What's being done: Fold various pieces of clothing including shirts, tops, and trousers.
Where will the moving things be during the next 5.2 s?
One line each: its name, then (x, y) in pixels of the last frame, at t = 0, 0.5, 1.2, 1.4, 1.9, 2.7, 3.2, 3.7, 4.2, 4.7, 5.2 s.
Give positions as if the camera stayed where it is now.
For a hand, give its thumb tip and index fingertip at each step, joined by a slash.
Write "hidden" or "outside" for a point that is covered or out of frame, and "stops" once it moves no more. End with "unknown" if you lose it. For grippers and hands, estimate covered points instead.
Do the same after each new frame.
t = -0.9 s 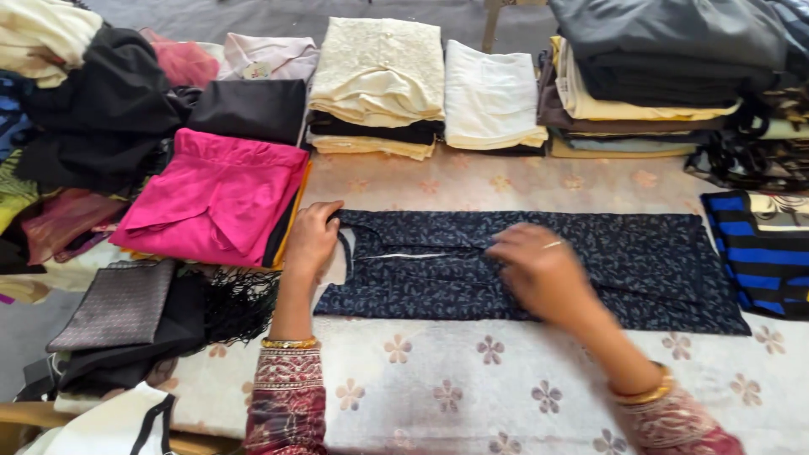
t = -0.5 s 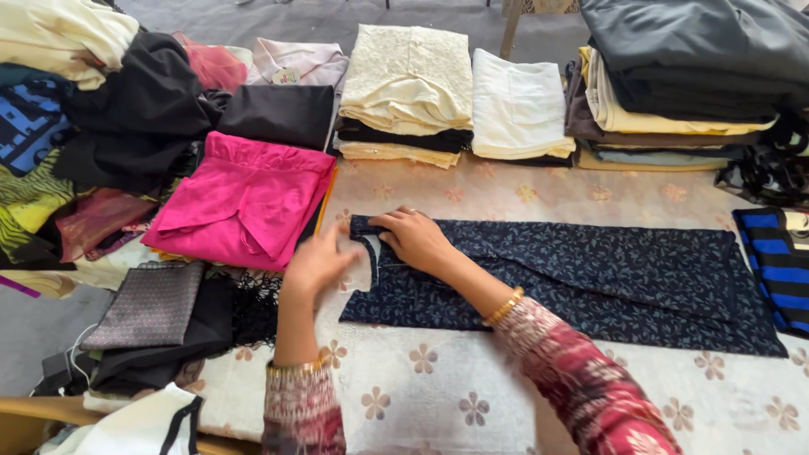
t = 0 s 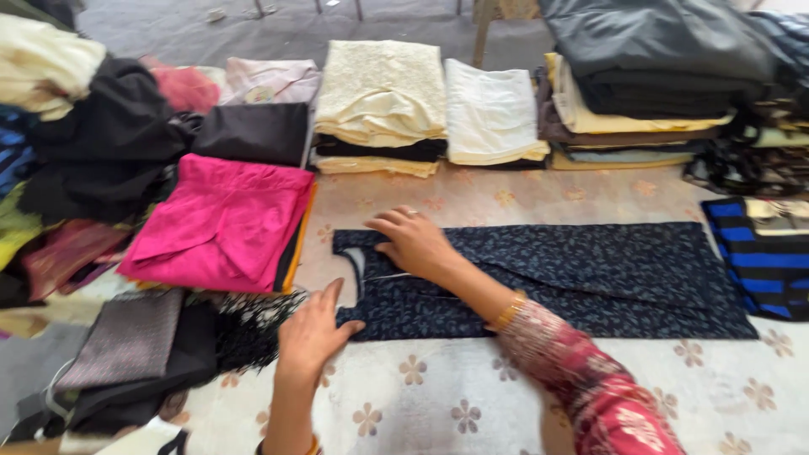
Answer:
navy floral print top: (537, 281) (492, 286) (497, 286) (497, 289) (498, 288) (490, 289) (472, 294) (462, 292) stops
left hand: (361, 328)/(338, 281) (547, 301)/(556, 274) (666, 305)/(679, 285) (648, 259)/(644, 259) (635, 229)/(636, 235) (666, 291)/(665, 279) (564, 249)/(581, 249) (540, 245)/(549, 249) (505, 246)/(519, 249) (481, 257)/(477, 250) (594, 230)/(590, 214)
right hand: (384, 247)/(374, 225) (680, 267)/(713, 243) (685, 266)/(703, 241) (709, 255)/(719, 239) (673, 255)/(684, 249) (674, 270)/(704, 253) (610, 269)/(626, 252) (548, 295)/(554, 245) (518, 299)/(527, 241) (479, 301)/(489, 247) (575, 342)/(574, 302)

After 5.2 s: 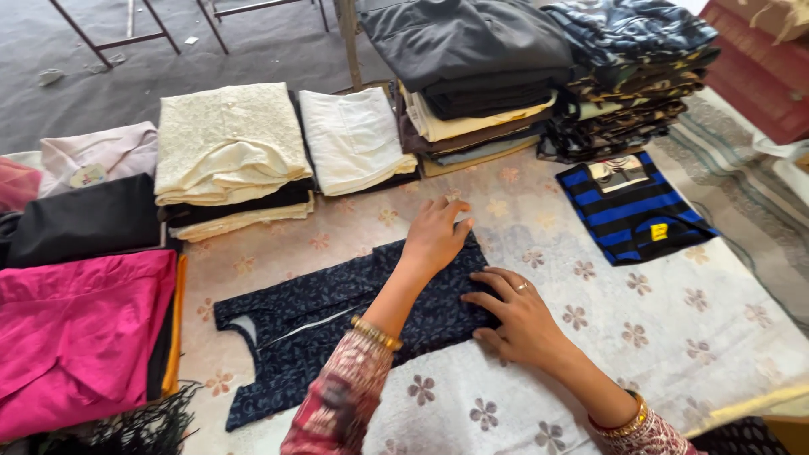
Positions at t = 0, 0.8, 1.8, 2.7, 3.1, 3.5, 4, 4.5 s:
navy floral print top: (364, 322) (370, 315) (369, 320) (302, 329) (301, 333) (302, 331) (322, 298) (387, 268)
left hand: (469, 223)/(463, 209) (433, 217)/(432, 216) (435, 264)/(409, 238) (214, 313)/(232, 282) (233, 362)/(205, 340) (238, 382)/(210, 360) (259, 327)/(245, 310) (341, 325)/(359, 314)
right hand: (474, 333)/(463, 297) (493, 333)/(474, 314) (490, 289)/(496, 242) (270, 360)/(261, 299) (259, 329)/(254, 291) (234, 304)/(219, 289) (313, 248)/(286, 208) (468, 292)/(456, 285)

